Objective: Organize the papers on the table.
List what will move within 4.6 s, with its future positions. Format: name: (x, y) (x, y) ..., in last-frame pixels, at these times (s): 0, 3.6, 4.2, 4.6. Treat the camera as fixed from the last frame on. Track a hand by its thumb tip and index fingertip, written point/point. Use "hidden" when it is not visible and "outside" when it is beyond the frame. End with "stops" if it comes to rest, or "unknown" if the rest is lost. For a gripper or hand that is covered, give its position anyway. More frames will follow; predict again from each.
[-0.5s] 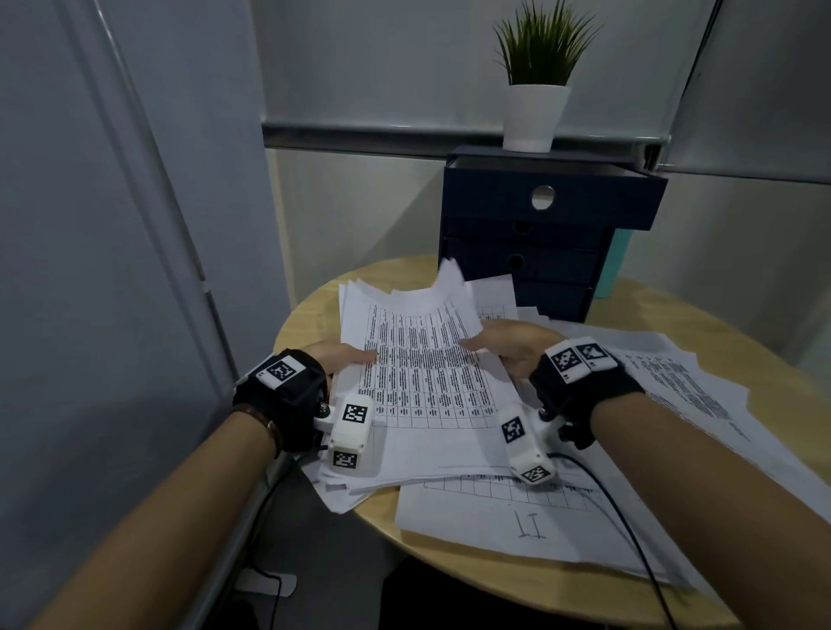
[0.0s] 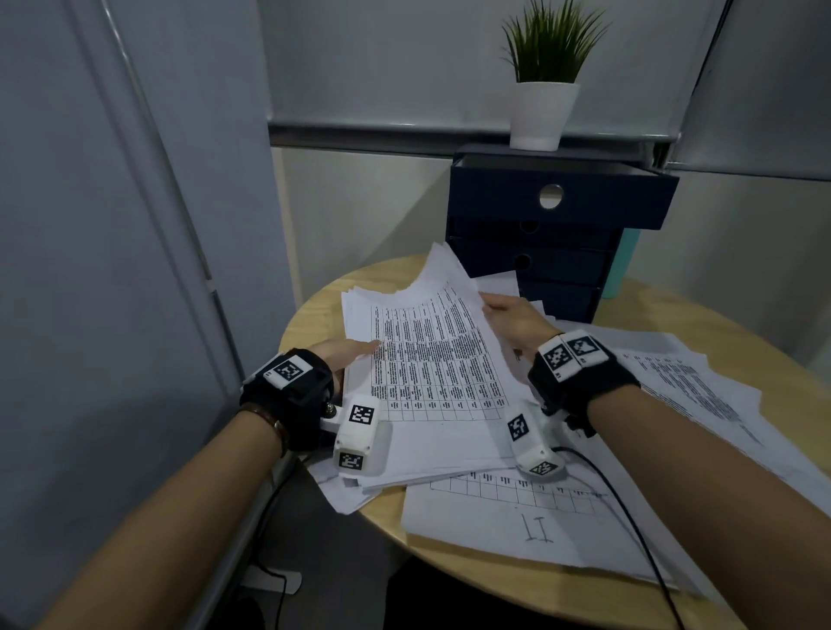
thick stack of printed papers: (426, 374) (436, 390) (476, 399) (471, 416)
printed sheets headed HR: (701, 396) hidden (592, 327) (562, 364)
left hand: (385, 344)/(366, 355) (392, 365)/(376, 361) (418, 347)/(423, 343) (429, 353)/(430, 352)

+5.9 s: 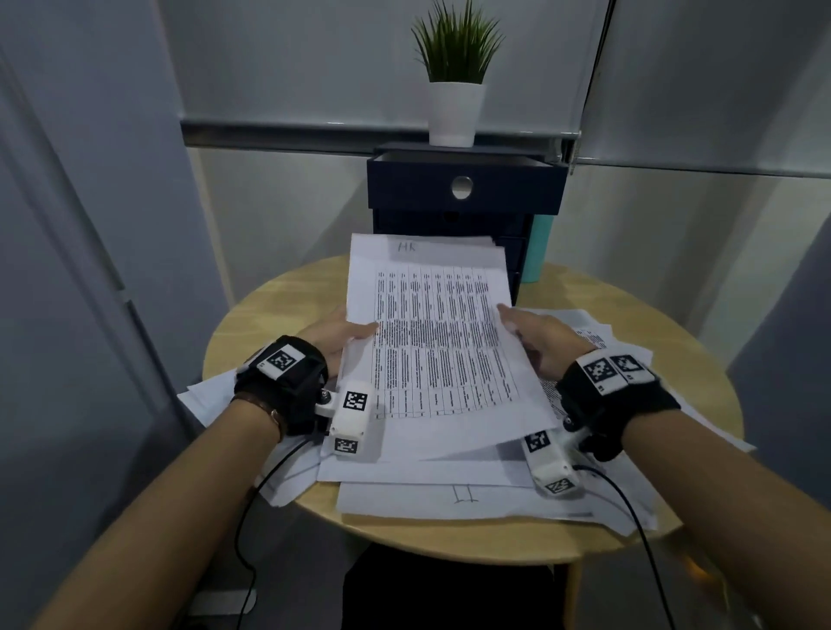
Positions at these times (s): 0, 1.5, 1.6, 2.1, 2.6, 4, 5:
thick stack of printed papers: (439, 357) (518, 367) (513, 366) (516, 368) (519, 366) (499, 372) (480, 372)
bunch of printed sheets: (221, 396) (389, 351) (386, 345) (370, 317) (375, 308) (337, 288) (352, 247)
left hand: (387, 331)/(378, 318) (373, 322)/(344, 322) unknown
right hand: (488, 306)/(500, 325) (574, 363)/(561, 325) (572, 360)/(560, 325) (578, 365)/(555, 340) (578, 365)/(574, 330) (553, 364)/(543, 353) (535, 370)/(531, 342)

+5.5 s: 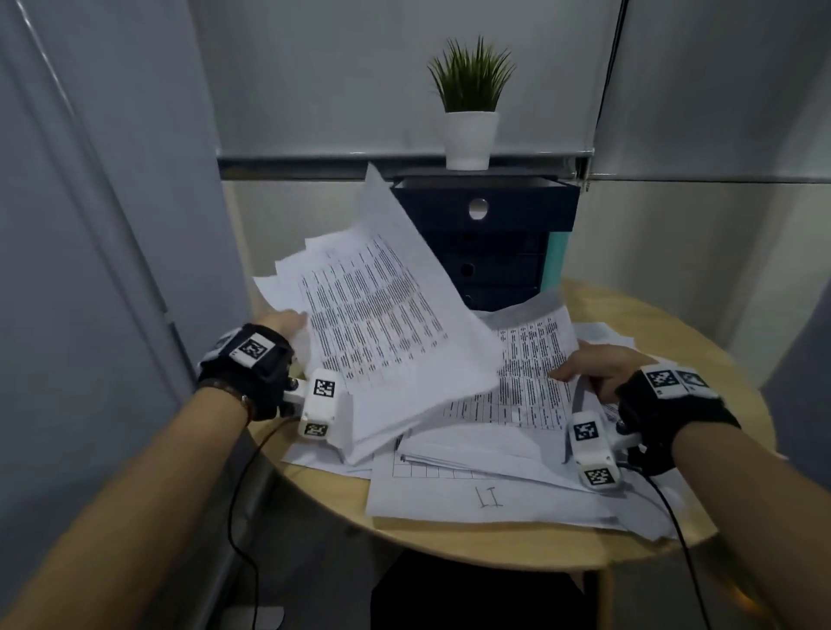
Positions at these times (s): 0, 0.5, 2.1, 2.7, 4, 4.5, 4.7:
thick stack of printed papers: (513, 403) (517, 391) (502, 390) (504, 386) (529, 372) stops
bunch of printed sheets: (415, 326) (446, 374) (492, 377) hidden hidden hidden hidden
printed sheets marked IT: (467, 492) (467, 492) (467, 492) (467, 492) hidden (418, 381) (417, 378)
right hand: (550, 381)/(551, 356) (547, 374)/(566, 338) (576, 343)/(567, 361) (537, 345)/(529, 360) (586, 367)/(588, 350) (574, 369)/(583, 363) (573, 369)/(584, 370)

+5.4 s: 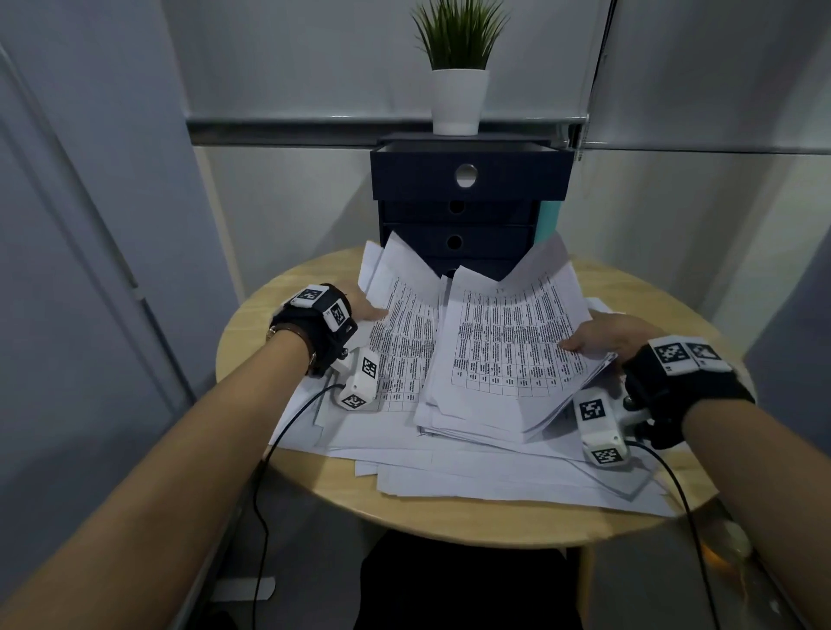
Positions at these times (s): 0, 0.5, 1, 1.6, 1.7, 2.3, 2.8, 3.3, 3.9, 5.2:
thick stack of printed papers: (506, 348) (488, 354) (474, 349) (474, 349) (473, 347) (498, 353) (472, 361) (478, 361) (474, 362) (387, 335)
printed sheets marked IT: (400, 348) (383, 345) (372, 323) (232, 229) (265, 242) (418, 344) (422, 358) (476, 360) (474, 362) (384, 322)
left hand: (386, 308)/(355, 308) (383, 314)/(358, 295) (394, 330)/(370, 330) (228, 212)/(235, 231) (241, 212)/(255, 227) (363, 322)/(340, 321) (370, 313)/(350, 322) (438, 300)/(413, 307) (446, 299)/(414, 310) (343, 326)/(332, 295)
right hand: (560, 345)/(564, 345) (535, 343)/(534, 344) (522, 360)/(541, 332) (521, 358)/(535, 330) (525, 355)/(536, 331) (532, 340)/(534, 342) (541, 314)/(540, 325) (537, 317)/(524, 338) (524, 337)/(519, 319) (539, 354)/(558, 336)

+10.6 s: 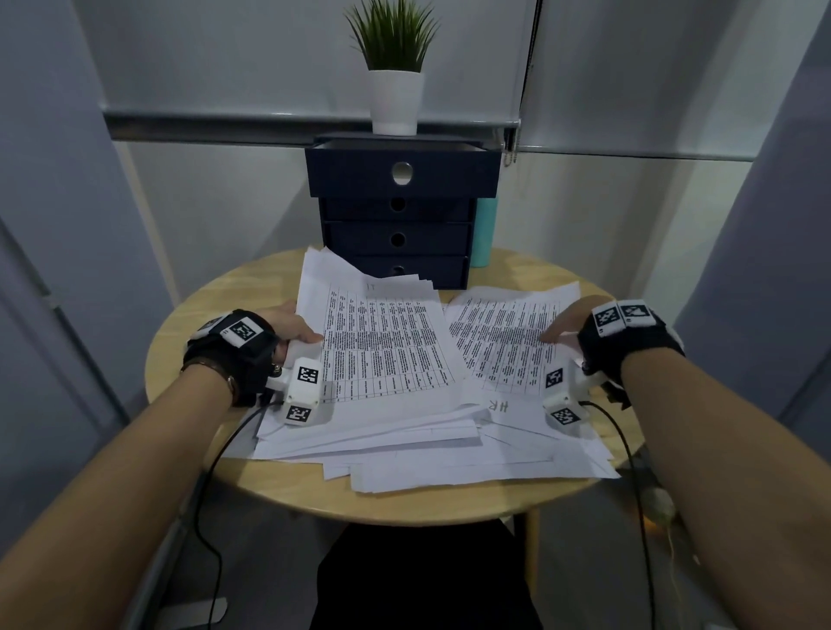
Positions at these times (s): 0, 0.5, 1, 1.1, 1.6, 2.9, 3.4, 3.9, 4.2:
thick stack of printed papers: (379, 357) (380, 358) (380, 362) (382, 359) (373, 367) (376, 360) (364, 348) (343, 348) (319, 348)
printed table sheets marked HR: hidden (514, 336) (571, 265) (535, 275) (421, 339) (407, 332) (370, 332) (349, 331) (324, 328)
loose printed sheet: hidden hidden (499, 371) (499, 371) (499, 371) (499, 371) (499, 371) (476, 365) (486, 344)
left hand: (318, 344)/(312, 312) (317, 344)/(320, 316) (329, 347)/(317, 341) (318, 333)/(306, 337) (337, 346)/(321, 334) (303, 318)/(316, 321) (305, 341)/(315, 310) (280, 347)/(280, 313) (248, 348)/(278, 293)

